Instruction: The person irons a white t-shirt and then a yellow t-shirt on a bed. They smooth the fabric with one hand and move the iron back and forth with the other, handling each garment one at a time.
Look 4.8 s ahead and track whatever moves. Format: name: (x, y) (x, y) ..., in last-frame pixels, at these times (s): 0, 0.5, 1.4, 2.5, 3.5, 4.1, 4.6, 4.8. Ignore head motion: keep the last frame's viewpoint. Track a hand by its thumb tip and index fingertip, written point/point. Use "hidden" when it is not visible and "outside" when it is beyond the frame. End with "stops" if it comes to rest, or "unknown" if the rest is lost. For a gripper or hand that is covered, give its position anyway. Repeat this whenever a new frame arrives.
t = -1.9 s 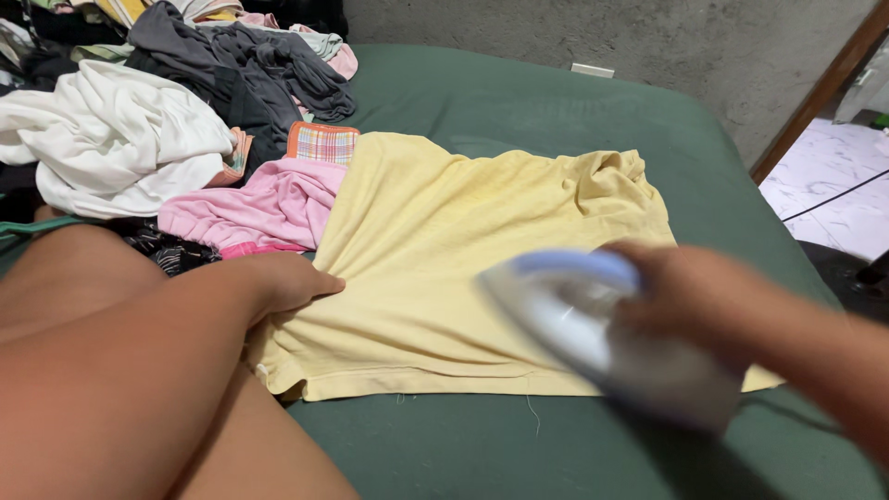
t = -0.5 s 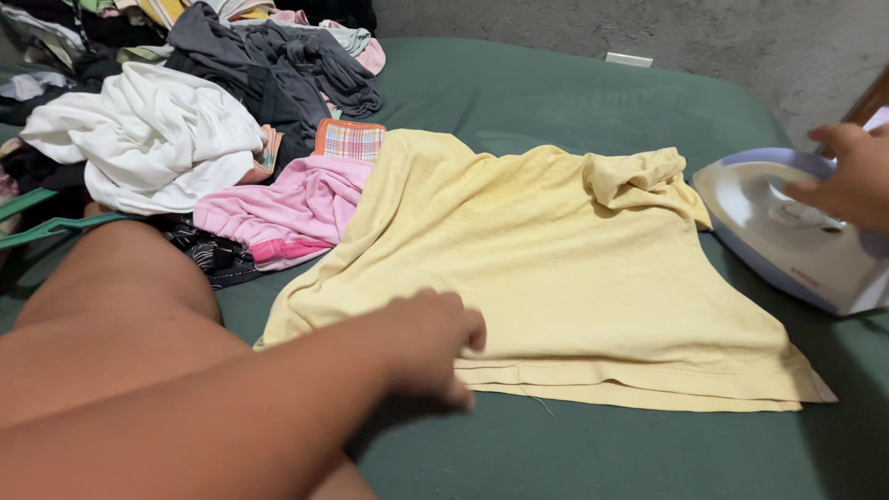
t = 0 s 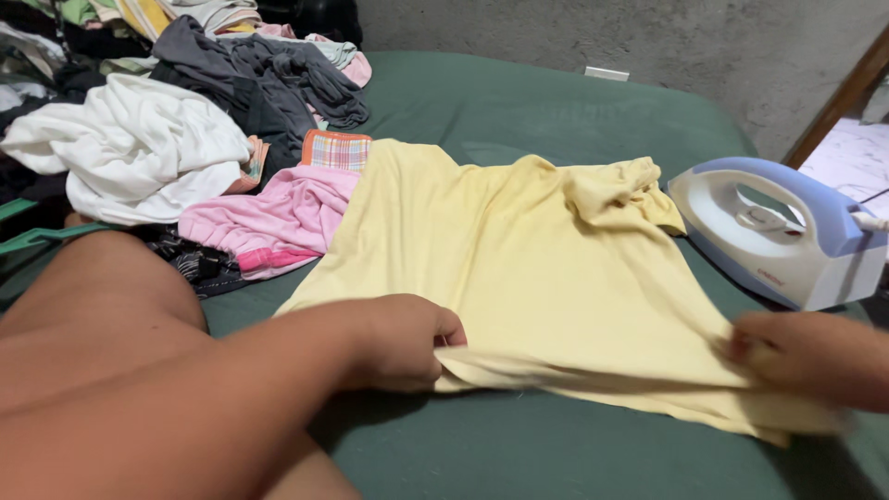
white and blue clothes iron: (781, 233) (781, 233) (654, 285) (607, 323) (560, 382) (521, 377) (637, 355) (558, 381)
yellow t-shirt: (535, 285) (542, 337) (538, 341) stops
left hand: (427, 376)/(453, 362) (400, 281)/(401, 282) (359, 257)/(388, 260) (365, 275)/(363, 297) (341, 299)/(335, 309) stops
right hand: (739, 365)/(732, 358) (772, 308)/(782, 287) (680, 276)/(679, 235) (585, 303)/(600, 280) (562, 361)/(551, 321) (530, 359)/(520, 320) (621, 335)/(623, 302) (560, 360)/(554, 320)

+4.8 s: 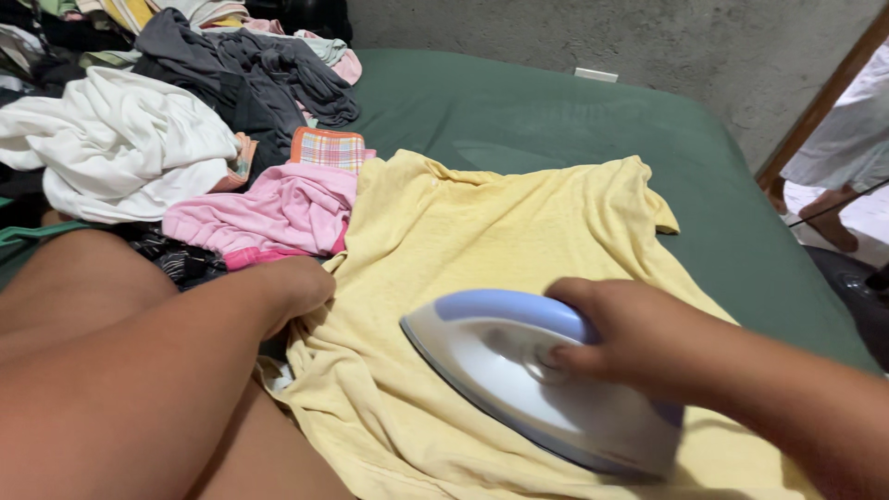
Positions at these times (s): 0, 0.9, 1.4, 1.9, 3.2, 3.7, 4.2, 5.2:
white and blue clothes iron: (553, 379) (549, 347) (594, 360) (623, 315) (547, 387) (639, 337) (567, 340) (607, 322)
left hand: (329, 297)/(331, 306) (348, 294)/(335, 312) (356, 296)/(337, 315) (345, 297)/(335, 316) (372, 302)/(340, 322) (364, 304)/(349, 316) stops
right hand: (555, 358)/(549, 319) (548, 328)/(555, 293) (584, 340)/(586, 310) (601, 296)/(616, 271) (549, 369)/(541, 327) (619, 318)/(632, 294) (562, 319)/(575, 290) (593, 300)/(611, 275)

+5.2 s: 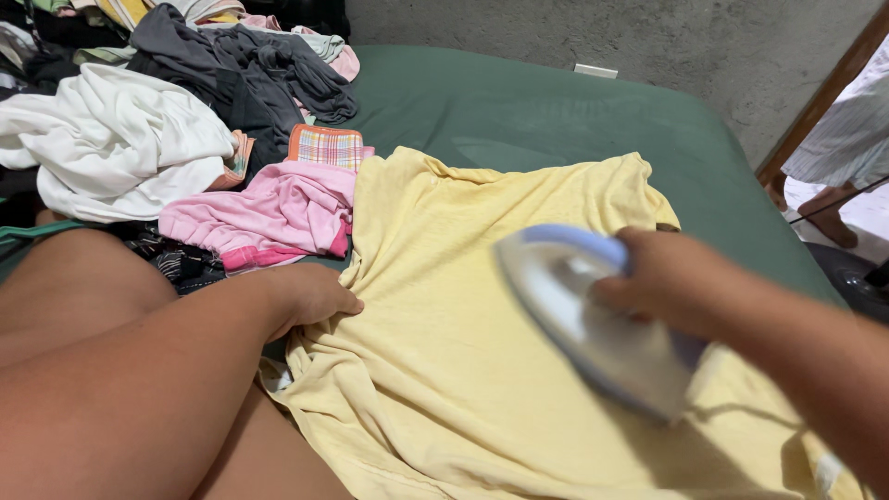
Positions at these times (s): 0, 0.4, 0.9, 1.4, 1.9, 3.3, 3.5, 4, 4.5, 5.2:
white and blue clothes iron: (606, 319) (633, 350) (572, 324) (592, 370) (576, 315) (605, 363) (554, 381) (623, 303) (565, 357) (613, 394)
right hand: (592, 297)/(610, 272) (614, 329)/(620, 302) (563, 302)/(580, 278) (578, 348)/(582, 318) (568, 293)/(579, 267) (588, 350)/(582, 317) (549, 368)/(540, 329) (608, 284)/(616, 259) (559, 335)/(562, 300) (599, 373)/(589, 338)

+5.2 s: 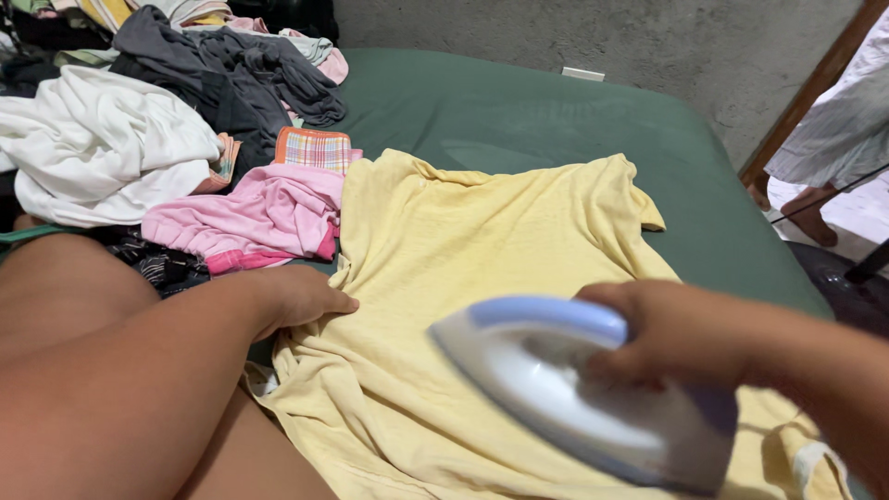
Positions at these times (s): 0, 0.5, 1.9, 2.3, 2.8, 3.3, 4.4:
white and blue clothes iron: (594, 392) (605, 299) (638, 354) (600, 338) (621, 345) (609, 311) (557, 372)
right hand: (580, 371)/(572, 337) (591, 280)/(600, 251) (621, 326)/(626, 301) (589, 316)/(597, 284) (590, 311)/(607, 294) (570, 266)/(595, 264) (543, 351)/(546, 317)

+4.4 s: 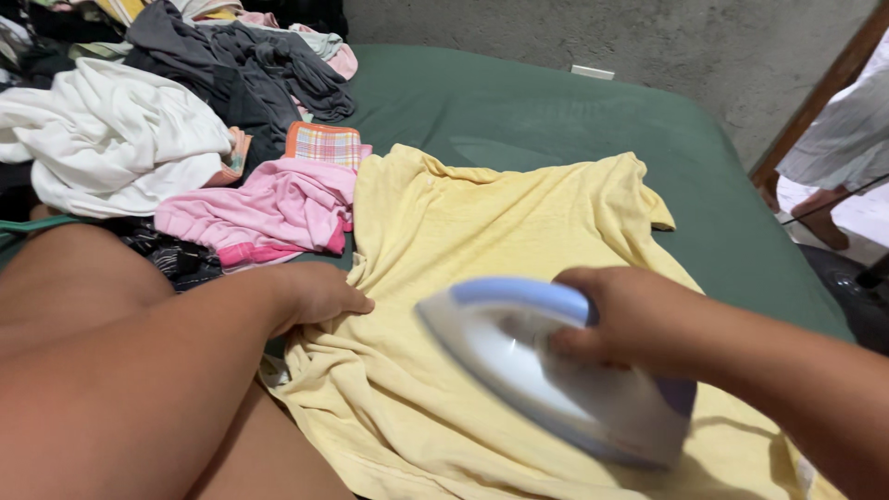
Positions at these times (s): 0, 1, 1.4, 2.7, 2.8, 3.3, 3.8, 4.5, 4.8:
white and blue clothes iron: (564, 368) (610, 322) (589, 340) (570, 368) (547, 380) (621, 306) (549, 328) (536, 383) (604, 304)
left hand: (371, 305)/(342, 325) (374, 305)/(340, 318) (371, 305)/(337, 320) (323, 251)/(323, 261) (323, 256)/(329, 260) (359, 248)/(357, 266) (337, 249)/(333, 273) (337, 256)/(349, 262) (336, 254)/(347, 268)
right hand: (551, 347)/(554, 314) (586, 293)/(598, 275) (576, 316)/(588, 293) (554, 342)/(555, 314) (541, 358)/(539, 326) (591, 283)/(600, 262) (537, 301)/(548, 277) (525, 360)/(524, 327) (584, 278)/(598, 259)

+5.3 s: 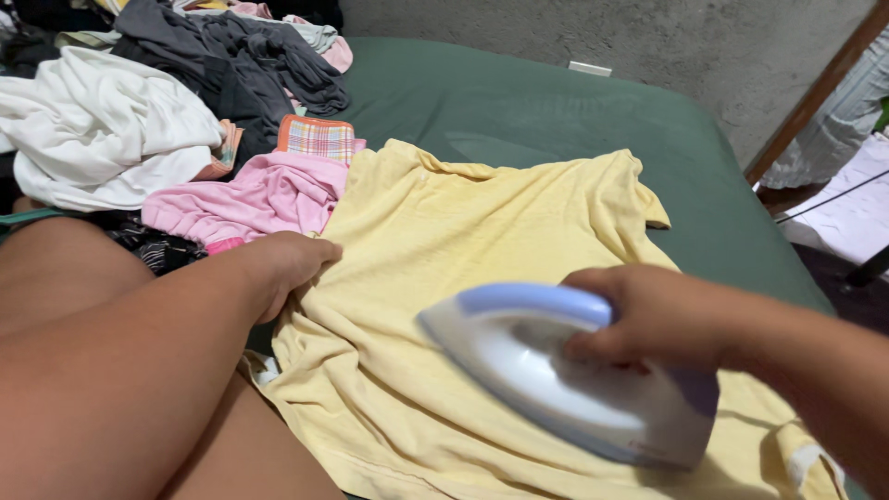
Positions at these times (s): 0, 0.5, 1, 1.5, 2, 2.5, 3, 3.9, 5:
white and blue clothes iron: (578, 372) (644, 289) (532, 384) (627, 304) (533, 355) (773, 278) (786, 287) (758, 257) (763, 249)
yellow t-shirt: (514, 326) (520, 326) (516, 327) (519, 327) (519, 327) (521, 331) (519, 336) (500, 341) (506, 344)
left hand: (345, 249)/(333, 278) (358, 271)/(346, 282) (348, 263)/(332, 283) (337, 254)/(333, 279) (339, 254)/(328, 282) (396, 278)/(381, 213) (513, 385)/(508, 380) (352, 284)/(337, 265) (302, 320)/(307, 300)
right hand: (564, 349)/(561, 321) (616, 260)/(631, 245) (525, 364)/(517, 324) (605, 279)/(616, 257) (525, 326)/(531, 298) (746, 240)/(765, 232) (770, 250)/(798, 250) (734, 211)/(763, 178) (736, 380)/(711, 346)

